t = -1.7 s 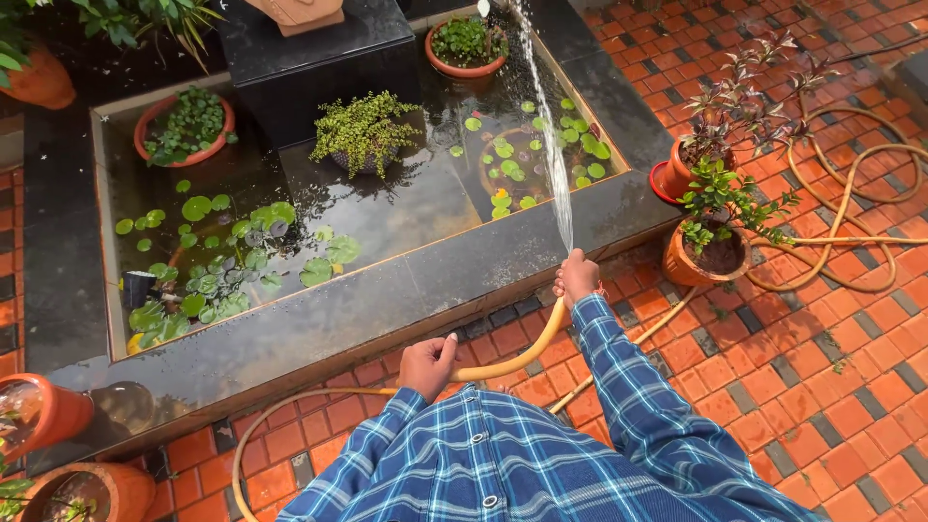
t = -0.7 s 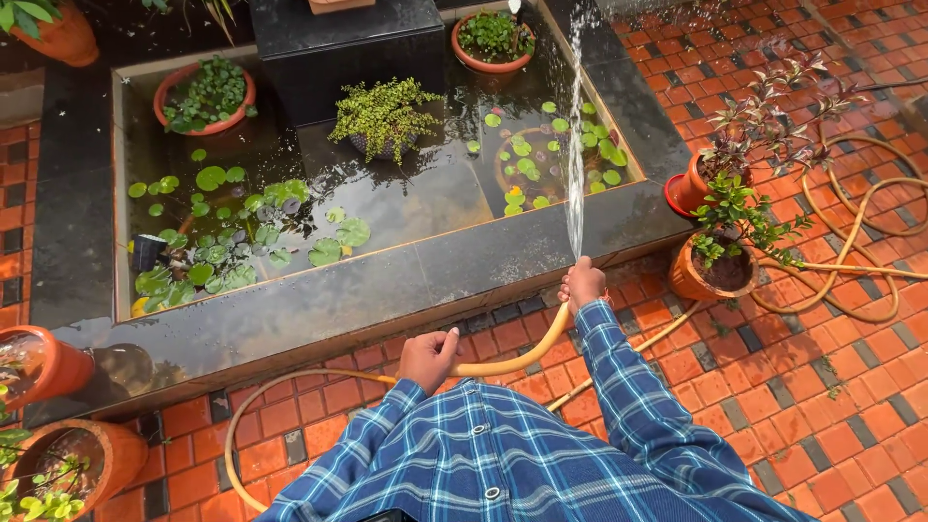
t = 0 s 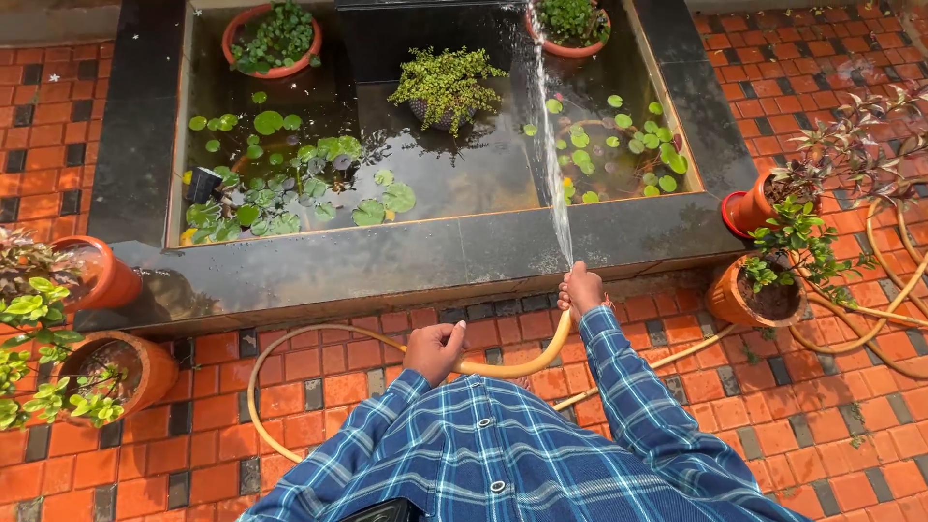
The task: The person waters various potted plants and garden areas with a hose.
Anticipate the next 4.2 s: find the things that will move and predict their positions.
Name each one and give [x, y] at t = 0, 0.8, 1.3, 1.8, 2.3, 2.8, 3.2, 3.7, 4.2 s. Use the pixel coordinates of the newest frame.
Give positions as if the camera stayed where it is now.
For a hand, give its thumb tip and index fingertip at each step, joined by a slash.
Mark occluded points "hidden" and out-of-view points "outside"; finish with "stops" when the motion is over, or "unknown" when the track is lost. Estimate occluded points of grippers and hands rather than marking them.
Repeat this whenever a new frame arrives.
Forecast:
orange garden hose: [525, 368] [505, 354] [507, 327] [492, 315] [427, 322] [385, 334] [375, 335] [389, 330] [395, 326]
left hand: [463, 323]/[464, 343] [435, 333]/[442, 352] [439, 309]/[447, 330] [425, 302]/[435, 322] [340, 302]/[350, 321] [291, 314]/[305, 334] [279, 312]/[294, 332] [290, 306]/[302, 326] [296, 302]/[308, 322]
right hand: [575, 266]/[569, 279] [507, 241]/[506, 254] [496, 225]/[496, 237] [479, 212]/[479, 223] [454, 222]/[450, 232] [415, 226]/[411, 237] [396, 227]/[394, 240] stops

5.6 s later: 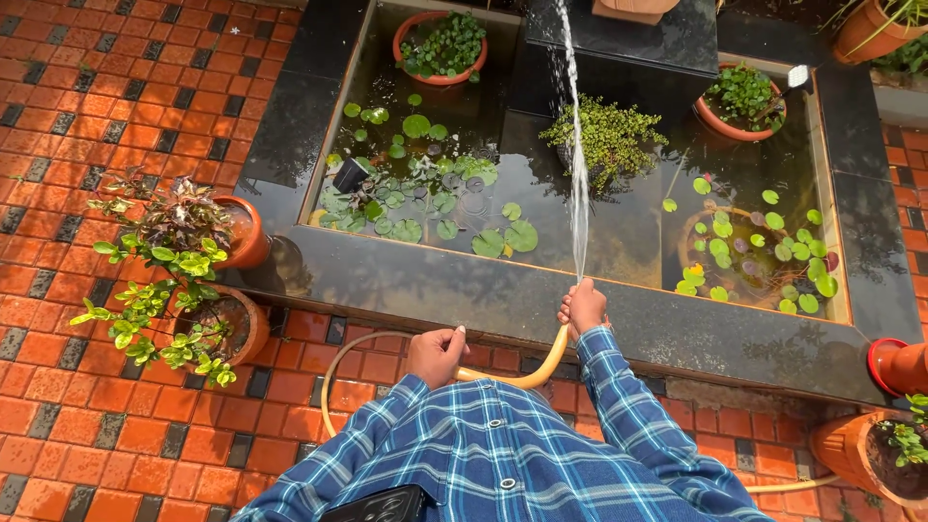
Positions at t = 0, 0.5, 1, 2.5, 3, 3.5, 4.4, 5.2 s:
orange garden hose: [528, 381] [530, 382] [533, 384] [543, 392] [536, 414] [583, 421] [706, 419] [710, 422]
left hand: [463, 330]/[464, 352] [463, 332]/[465, 352] [466, 331]/[468, 352] [477, 336]/[478, 358] [481, 355]/[479, 374] [535, 357]/[529, 376] [655, 377]/[646, 395] [645, 393]/[639, 409]
right hand: [583, 282]/[573, 293] [583, 280]/[574, 291] [583, 283]/[574, 293] [594, 291]/[584, 302] [610, 313]/[601, 324] [657, 331]/[647, 341] [742, 305]/[735, 318] [722, 314]/[717, 327]

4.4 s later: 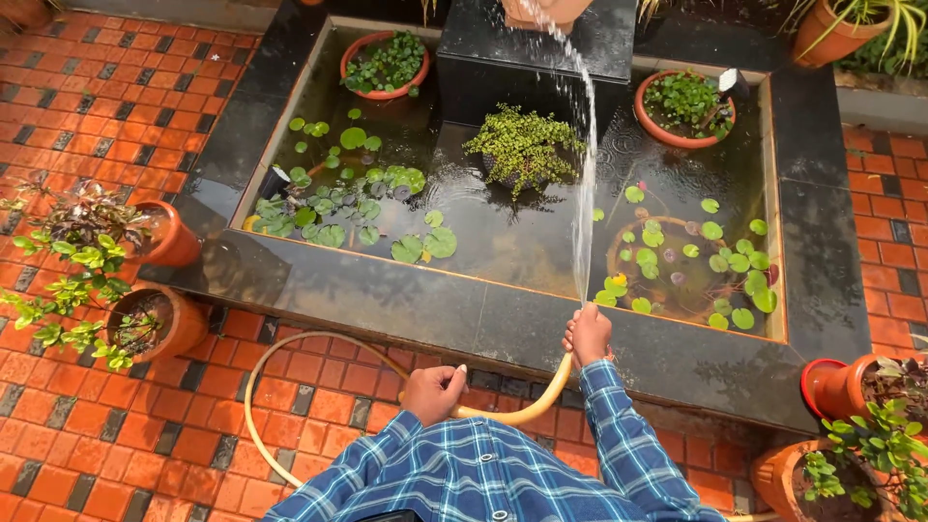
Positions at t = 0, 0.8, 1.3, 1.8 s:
orange garden hose: [525, 415] [530, 419] [507, 427] [416, 420]
left hand: [463, 369]/[461, 388] [447, 383]/[449, 400] [414, 417]/[421, 432] [312, 437]/[329, 447]
right hand: [587, 305]/[578, 318] [567, 314]/[561, 327] [522, 313]/[518, 326] [435, 296]/[433, 311]

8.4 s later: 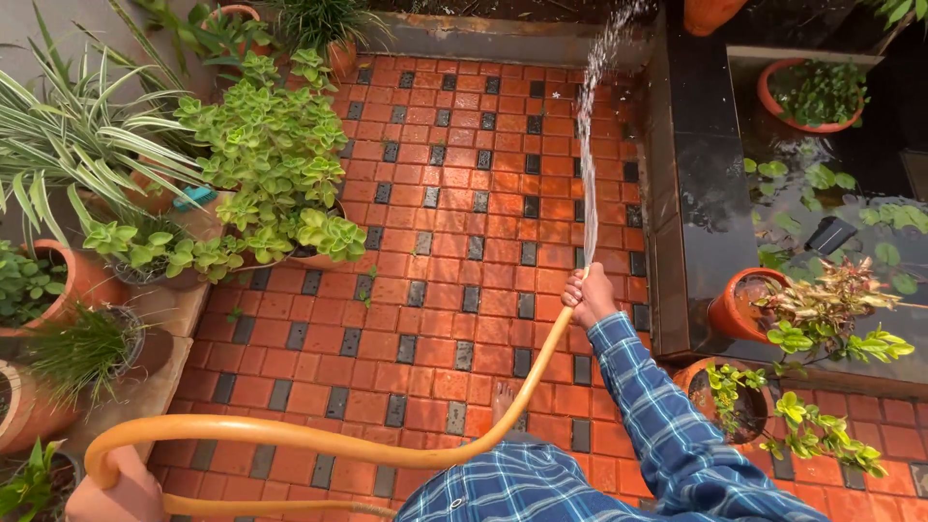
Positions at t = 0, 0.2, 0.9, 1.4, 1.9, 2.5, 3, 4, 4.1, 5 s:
orange garden hose: [413, 458] [430, 411] [473, 272] [491, 224] [515, 170] [528, 167] [521, 177] [495, 188] [511, 187] [528, 188]
right hand: [585, 263]/[579, 271] [590, 227]/[583, 237] [593, 114]/[588, 129] [596, 54]/[594, 78] outside/[587, 18] outside/[589, 18] [610, 12]/[604, 32] [649, 43]/[637, 67] [660, 44]/[647, 67] [682, 47]/[669, 71]

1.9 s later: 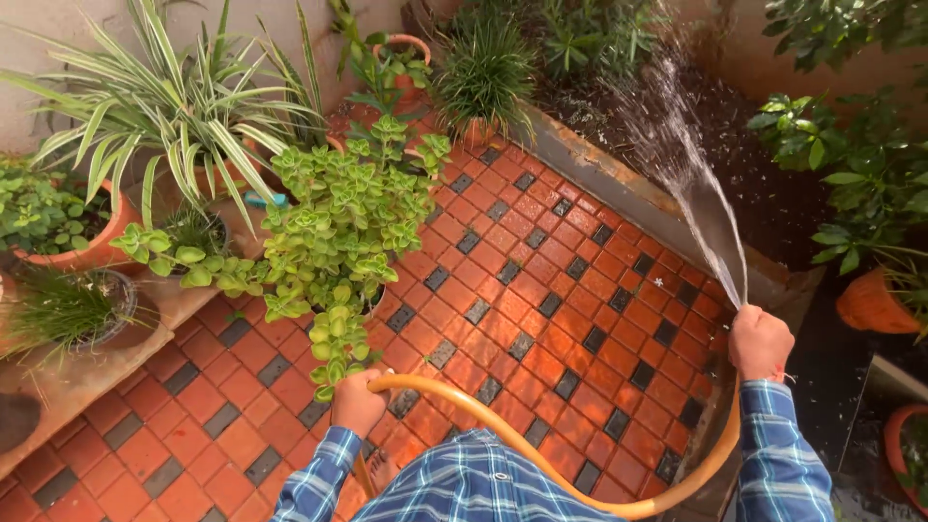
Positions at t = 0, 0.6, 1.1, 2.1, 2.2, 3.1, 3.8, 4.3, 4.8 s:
orange garden hose: [548, 470] [567, 467] [552, 476] [515, 468] [532, 486] [551, 494] [598, 503] outside outside
left hand: [392, 371]/[376, 391] [404, 373]/[395, 392] [400, 372]/[387, 391] [411, 371]/[401, 376] [411, 371]/[399, 376] [415, 374]/[402, 380] [421, 374]/[418, 374] [450, 377]/[431, 388] [465, 388]/[445, 396]
right hand: [754, 309]/[740, 328] [760, 303]/[743, 319] [772, 344]/[751, 358] [799, 438]/[767, 445] [814, 452]/[779, 455] [841, 461]/[806, 468] [859, 436]/[831, 449] [876, 467]/[853, 475] [882, 477]/[859, 490]

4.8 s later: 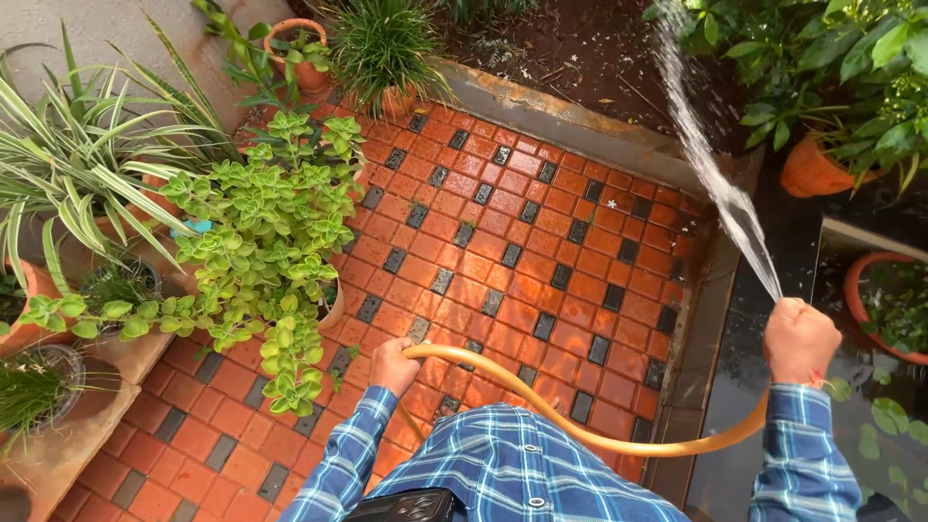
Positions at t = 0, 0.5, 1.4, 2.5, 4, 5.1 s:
orange garden hose: [592, 438] [618, 419] [629, 441] [634, 437] [622, 442] [617, 444]
left hand: [427, 346]/[411, 359] [446, 344]/[433, 355] [445, 344]/[430, 357] [448, 346]/[432, 362] [456, 337]/[441, 347] [455, 340]/[443, 348]
right hand: [803, 305]/[789, 322] [831, 295]/[816, 307] [807, 317]/[795, 333] [787, 309]/[771, 324] [789, 354]/[779, 366] [786, 377]/[773, 389]

